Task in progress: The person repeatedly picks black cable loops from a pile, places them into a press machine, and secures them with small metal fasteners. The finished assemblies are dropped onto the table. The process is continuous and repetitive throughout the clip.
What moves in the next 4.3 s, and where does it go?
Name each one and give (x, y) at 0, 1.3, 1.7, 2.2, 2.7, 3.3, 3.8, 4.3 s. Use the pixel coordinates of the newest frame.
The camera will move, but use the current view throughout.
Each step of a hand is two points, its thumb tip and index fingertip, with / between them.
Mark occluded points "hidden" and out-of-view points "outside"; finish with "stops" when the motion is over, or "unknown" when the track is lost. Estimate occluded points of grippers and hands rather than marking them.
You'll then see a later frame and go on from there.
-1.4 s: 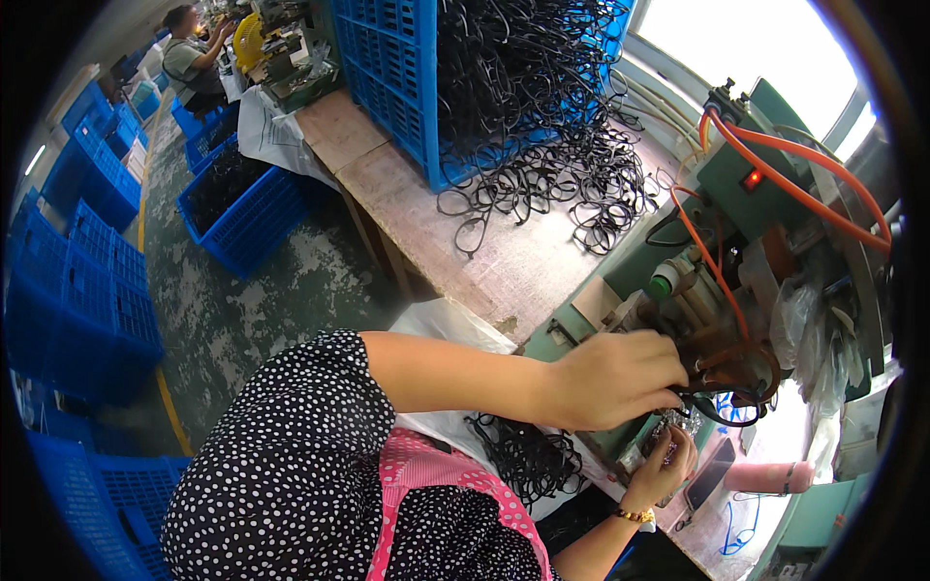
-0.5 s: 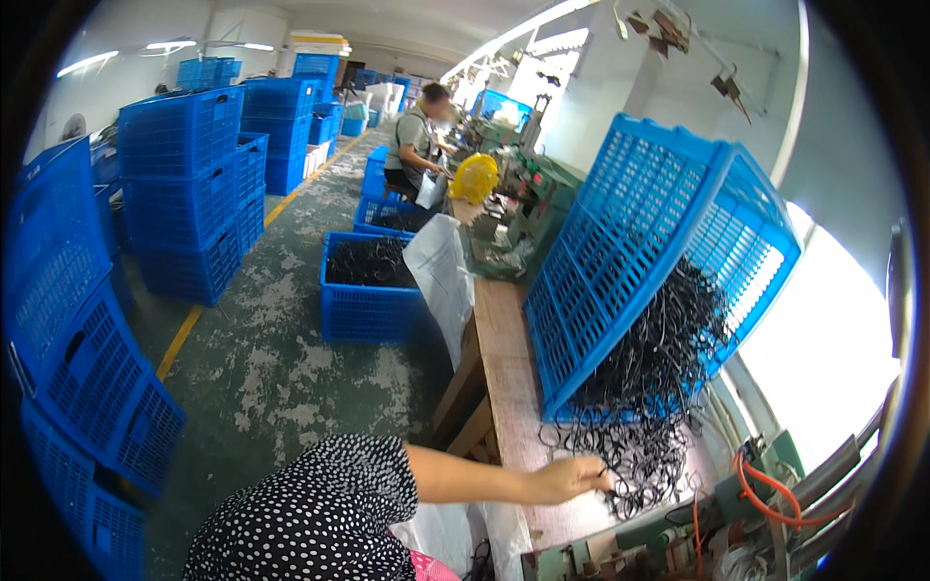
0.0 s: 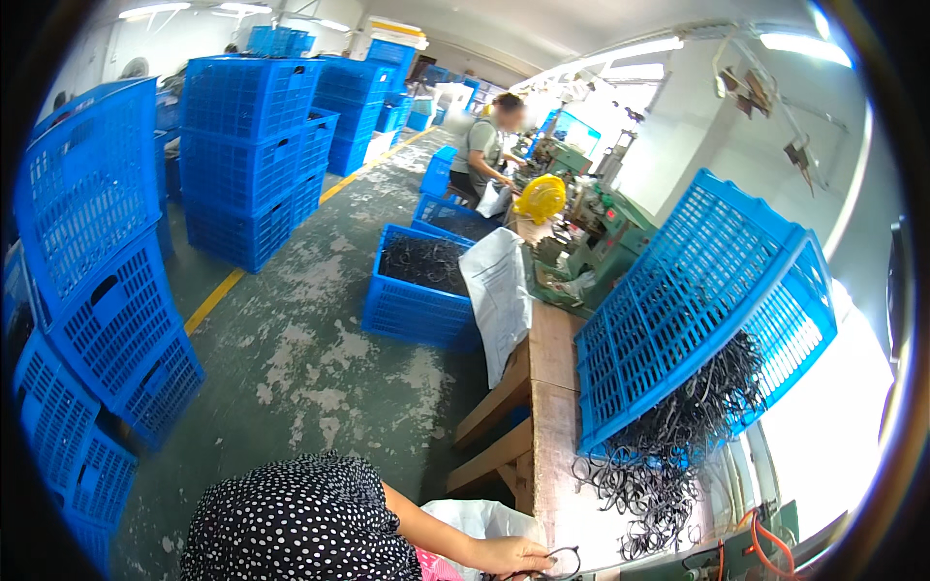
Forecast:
black eyeglass frame: (549, 566) (491, 572) hidden hidden hidden outside outside outside
left hand: (546, 564)/(538, 573) outside outside outside outside (679, 569)/(682, 570) (681, 568)/(684, 569) outside

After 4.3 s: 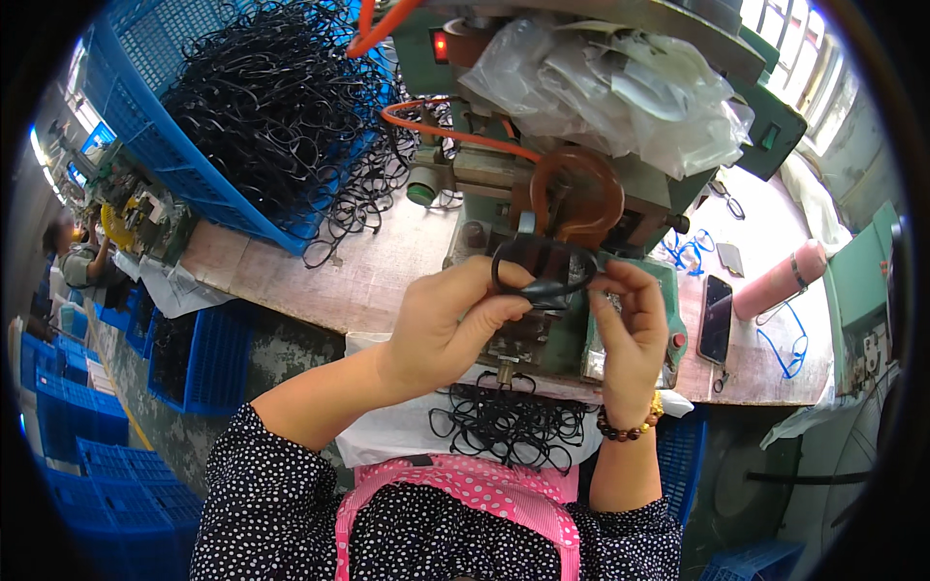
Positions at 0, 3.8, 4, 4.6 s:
right hand: (596, 299)/(610, 265) outside (600, 445)/(604, 424) (620, 301)/(624, 286)

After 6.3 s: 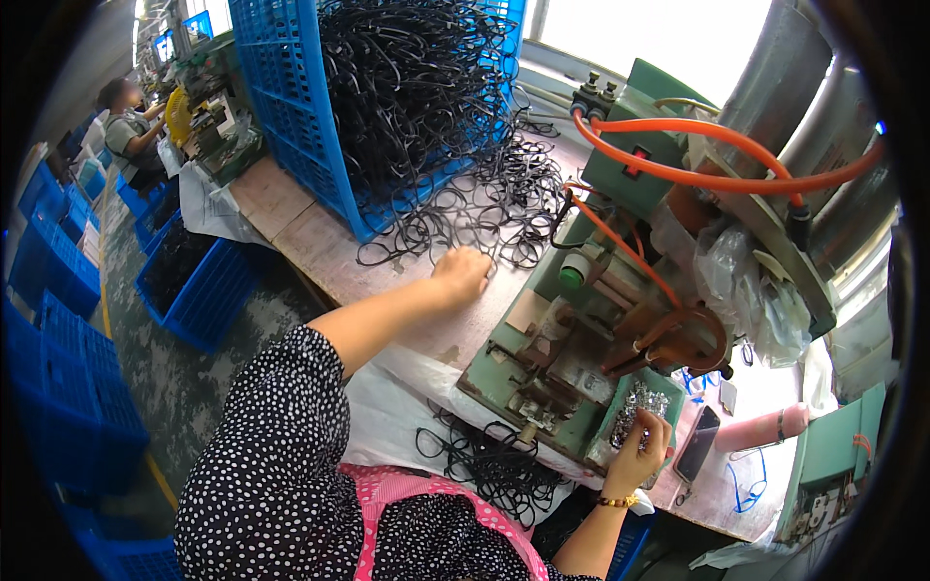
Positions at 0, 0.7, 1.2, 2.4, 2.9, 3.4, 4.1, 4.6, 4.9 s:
black eyeglass frame: (481, 259) (466, 255) (571, 278) (635, 390) (644, 386) (632, 385) (632, 385) hidden hidden
black eyeglass frame: hidden hidden hidden hidden hidden (445, 241) (444, 269) (505, 296) (516, 264)
left hand: (484, 280)/(478, 272) (449, 246)/(456, 242) (545, 284)/(551, 268) (604, 404)/(601, 383) (595, 389)/(601, 370) (455, 266)/(470, 255) (467, 297)/(481, 274) (526, 322)/(538, 309) (544, 285)/(555, 273)
right hand: (642, 421)/(642, 413) (638, 418)/(642, 414) (588, 375)/(629, 352) (639, 434)/(653, 421) (641, 422)/(644, 420) (646, 426)/(648, 419) (645, 420)/(650, 409) (627, 409)/(634, 398) (590, 380)/(616, 364)

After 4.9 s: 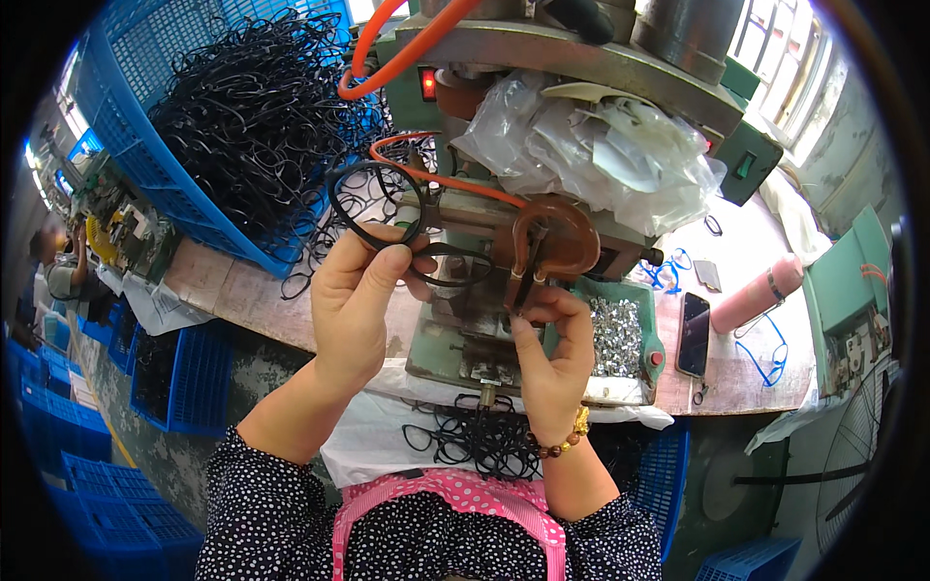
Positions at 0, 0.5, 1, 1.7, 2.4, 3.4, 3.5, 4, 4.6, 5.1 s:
black eyeglass frame: (408, 237) (423, 229) (514, 296) (549, 309) (608, 306) hidden hidden hidden hidden hidden
black eyeglass frame: (388, 264) (388, 264) (388, 264) (388, 264) (388, 264) (363, 286) (366, 293) (335, 336) (359, 345) (383, 310)
left hand: (394, 252)/(408, 234) (396, 249)/(408, 231) (488, 326)/(500, 315) (516, 337)/(506, 320) (448, 309)/(448, 284) (369, 288)/(375, 292) (368, 296)/(379, 293) (334, 335)/(353, 332) (352, 346)/(362, 339) (376, 319)/(382, 304)
right hand: (520, 322)/(541, 295) (513, 318)/(544, 278) (565, 325)/(582, 292) (650, 342)/(657, 329) (618, 339)/(619, 332) (608, 350)/(617, 335) (604, 350)/(611, 339) (616, 336)/(618, 328) (602, 345)/(605, 329) (554, 333)/(557, 321)

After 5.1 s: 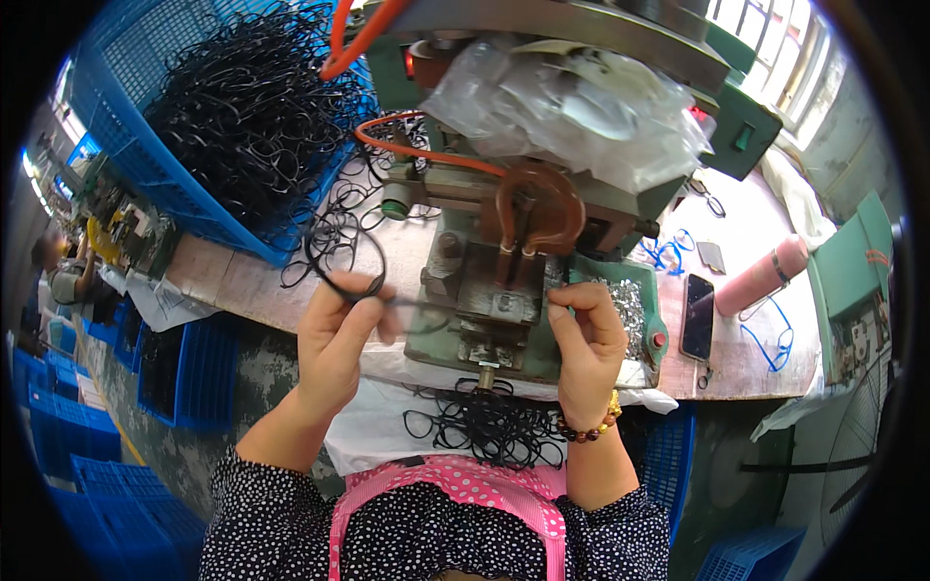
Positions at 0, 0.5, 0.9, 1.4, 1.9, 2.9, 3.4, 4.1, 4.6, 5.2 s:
black eyeglass frame: (375, 290) (397, 238) (539, 277) (538, 296) (533, 289) (533, 289) (533, 289) hidden hidden hidden
black eyeglass frame: hidden hidden hidden hidden hidden (353, 276) (396, 254) (400, 214) (403, 241) (533, 291)
left hand: (368, 301)/(375, 286) (396, 254)/(405, 234) (510, 306)/(496, 297) (519, 318)/(507, 294) (369, 246)/(383, 230) (326, 260)/(350, 256) (378, 267)/(393, 248) (386, 223)/(395, 207) (402, 265)/(408, 247) (504, 312)/(505, 295)
right hand: (552, 313)/(554, 301) (510, 297)/(543, 249) (599, 306)/(616, 271) (602, 336)/(608, 321) (618, 321)/(620, 319) (587, 324)/(589, 308) (560, 303)/(560, 290) (512, 300)/(545, 254) (522, 304)/(546, 251) (652, 317)/(664, 297)

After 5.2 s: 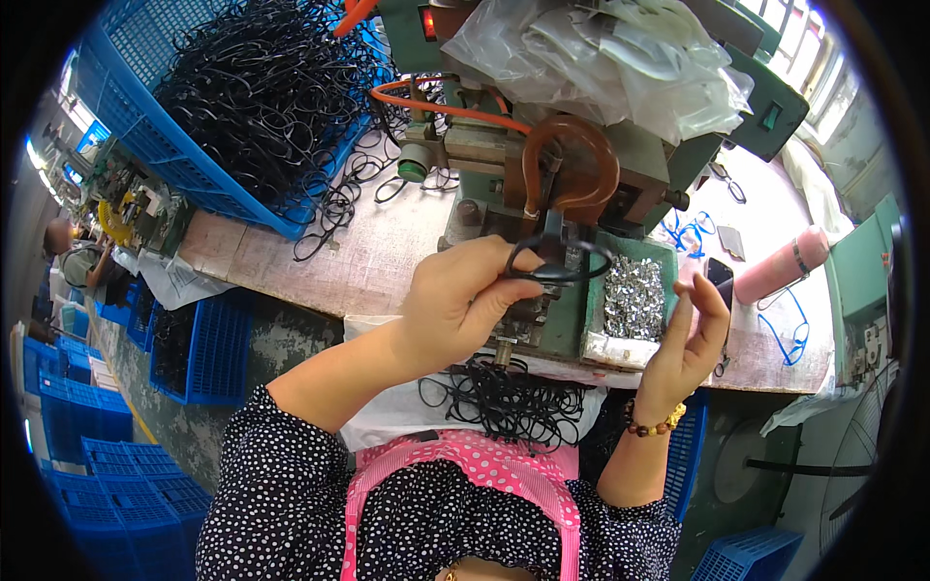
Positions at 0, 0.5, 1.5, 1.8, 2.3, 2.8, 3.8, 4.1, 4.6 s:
black eyeglass frame: (557, 263) (575, 260) (562, 254) (562, 254) (562, 254) hidden hidden hidden hidden
black eyeglass frame: hidden hidden (381, 251) (367, 246) (368, 241) (439, 189) (598, 273) (625, 261) (615, 267)
black eyeglass frame: hidden hidden hidden hidden hidden (313, 238) (313, 238) (313, 238) (352, 232)
left hand: (526, 284)/(528, 266) (532, 287)/(530, 262) (372, 248)/(374, 239) (355, 253)/(359, 245) (352, 247)/(367, 231) (405, 190)/(418, 170) (533, 294)/(533, 264) (520, 285)/(515, 259) (387, 256)/(380, 246)
right hand: (675, 297)/(687, 278) (618, 304)/(624, 302) (627, 302)/(627, 288) (613, 301)/(613, 290) (609, 286)/(613, 279) (528, 277)/(561, 235) (632, 318)/(638, 303) (626, 304)/(630, 300) (641, 305)/(641, 301)

